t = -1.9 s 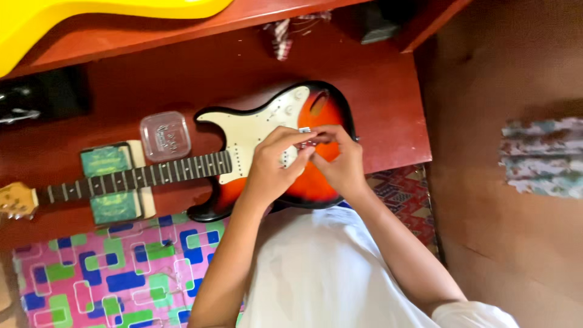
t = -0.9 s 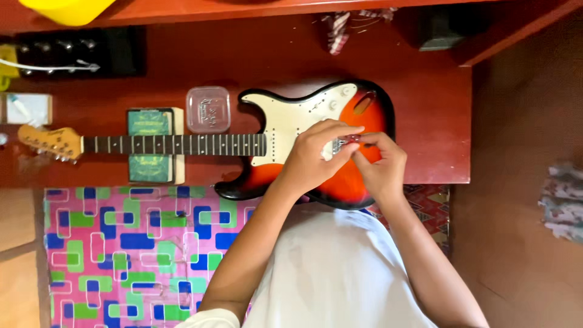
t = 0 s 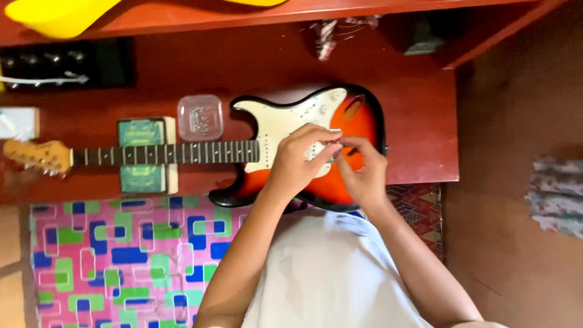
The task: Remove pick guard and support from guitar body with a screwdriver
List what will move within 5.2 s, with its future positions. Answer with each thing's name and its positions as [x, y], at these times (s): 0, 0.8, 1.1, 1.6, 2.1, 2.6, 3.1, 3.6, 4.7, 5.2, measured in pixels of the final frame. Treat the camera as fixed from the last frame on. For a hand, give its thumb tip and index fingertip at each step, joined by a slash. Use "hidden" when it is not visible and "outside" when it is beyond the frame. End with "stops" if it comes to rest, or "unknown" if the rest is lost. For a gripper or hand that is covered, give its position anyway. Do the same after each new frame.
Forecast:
red-handled screwdriver: [335, 144] [339, 144] [344, 142] [349, 141] [349, 149] [347, 157] [341, 152] [343, 147] [344, 140] [350, 140]
left hand: [341, 147]/[343, 135] [341, 150]/[345, 139] [352, 148]/[354, 135] [346, 145]/[353, 136] [356, 162]/[361, 143] [348, 162]/[356, 148] [343, 159]/[341, 153] [337, 147]/[334, 139] [325, 165]/[326, 162] [325, 166]/[325, 163]
right hand: [337, 152]/[341, 140] [340, 157]/[342, 129] [341, 153]/[345, 141] [347, 152]/[352, 123] [348, 160]/[352, 135] [346, 162]/[345, 150] [337, 166]/[337, 149] [340, 156]/[339, 145] [347, 144]/[341, 129] [351, 140]/[338, 134]

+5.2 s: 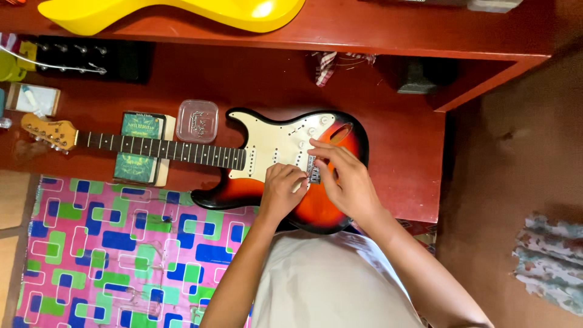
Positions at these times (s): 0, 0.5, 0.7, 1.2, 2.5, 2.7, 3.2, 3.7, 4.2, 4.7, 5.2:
right hand: [319, 160]/[308, 152] [310, 164]/[308, 154] [316, 165]/[315, 148] [318, 164]/[311, 155] [311, 171]/[313, 161] [315, 170]/[326, 151] [315, 169]/[315, 157] [312, 169]/[310, 161] [310, 169]/[312, 157] [312, 167]/[318, 147] [319, 166]/[315, 154]

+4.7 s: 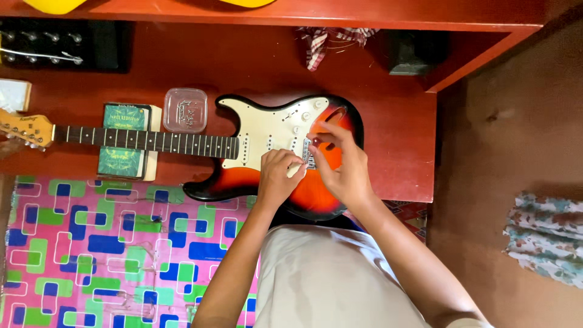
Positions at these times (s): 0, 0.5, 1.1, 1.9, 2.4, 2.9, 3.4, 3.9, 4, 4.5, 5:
red-handled screwdriver: [315, 143] [321, 144] [316, 142] [301, 123] [276, 132] [318, 129] [325, 135] [322, 134] [323, 132] [321, 124] [313, 123]
left hand: [305, 167]/[303, 164] [303, 167]/[303, 165] [305, 166]/[303, 164] [250, 151]/[250, 146] [188, 102]/[187, 114] [294, 137]/[297, 135] [303, 144]/[304, 144] [304, 142]/[305, 143] [299, 136]/[306, 134] [313, 120]/[326, 113] [320, 127]/[325, 101]
right hand: [312, 148]/[318, 126] [319, 147]/[314, 134] [317, 147]/[321, 121] [307, 121]/[302, 112] [290, 128]/[288, 122] [326, 125]/[329, 127] [331, 132]/[331, 133] [325, 132]/[325, 132] [318, 132]/[321, 129] [317, 135]/[334, 119] [315, 135]/[319, 119]

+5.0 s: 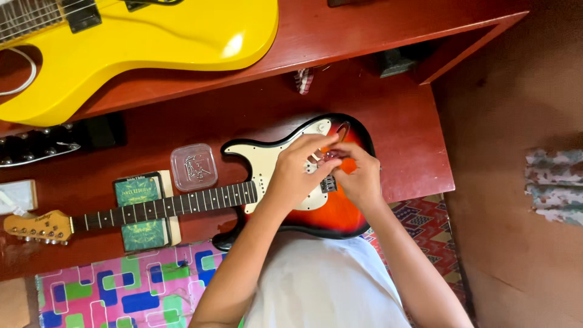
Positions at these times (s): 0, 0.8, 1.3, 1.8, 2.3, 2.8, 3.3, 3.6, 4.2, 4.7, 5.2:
left hand: [340, 161]/[338, 136] [343, 162]/[330, 160] [347, 156]/[331, 161] [345, 156]/[326, 159] [344, 158]/[327, 152] [351, 162]/[332, 157] [336, 161]/[329, 152] [326, 155]/[331, 146] [338, 163]/[325, 155] [341, 161]/[326, 152] [338, 170]/[340, 152]
right hand: [330, 163]/[331, 147] [327, 168]/[328, 159] [323, 171]/[328, 158] [320, 167]/[323, 152] [315, 171]/[315, 160] [319, 162]/[330, 162] [324, 174]/[331, 159] [335, 166]/[338, 145] [333, 171]/[333, 157] [325, 170]/[325, 155] [329, 166]/[329, 161]

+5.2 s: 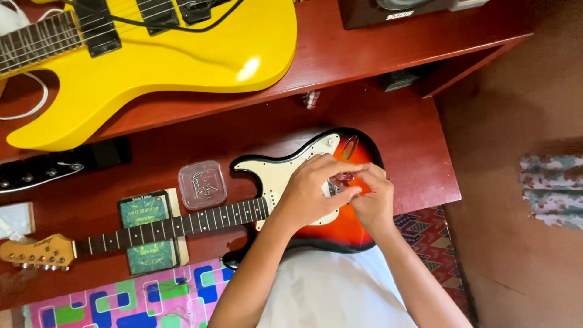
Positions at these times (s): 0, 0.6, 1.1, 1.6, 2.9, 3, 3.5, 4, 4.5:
red-handled screwdriver: [344, 178] [349, 178] [356, 175] [352, 178] [358, 172] [363, 178] [377, 179] [369, 180] [362, 177]
left hand: [357, 189]/[359, 172] [353, 185]/[346, 176] [327, 189]/[329, 185] [331, 187]/[328, 185] [331, 187]/[332, 185] [332, 188]/[332, 185] [332, 187]/[334, 183] [331, 187]/[332, 185] [327, 186]/[333, 182]
right hand: [341, 183]/[342, 178] [343, 188]/[348, 173] [355, 180]/[359, 168] [348, 182]/[345, 170] [356, 178]/[356, 166] [357, 182]/[356, 174] [371, 176]/[376, 171] [366, 176]/[373, 171] [348, 182]/[366, 159]

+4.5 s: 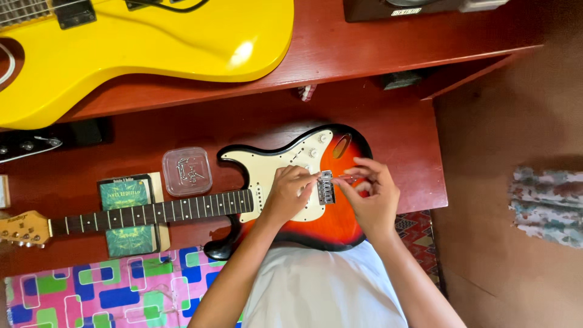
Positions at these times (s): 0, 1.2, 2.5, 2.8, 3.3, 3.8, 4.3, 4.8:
red-handled screwdriver: [350, 178] [342, 175] [311, 201] [344, 205] [346, 201] [344, 199] [337, 199] [326, 195]
left hand: [314, 182]/[321, 179] [316, 185]/[317, 183] [210, 175]/[211, 178] [307, 202]/[310, 201] [315, 200]/[317, 201] [311, 198]/[320, 195] [339, 206]/[348, 196] [337, 199]/[326, 198]
right hand: [335, 182]/[356, 160] [338, 178]/[337, 173] [316, 196]/[312, 192] [348, 202]/[346, 203] [344, 201]/[345, 200] [336, 201]/[338, 197] [337, 206]/[329, 197] [327, 197]/[324, 193]

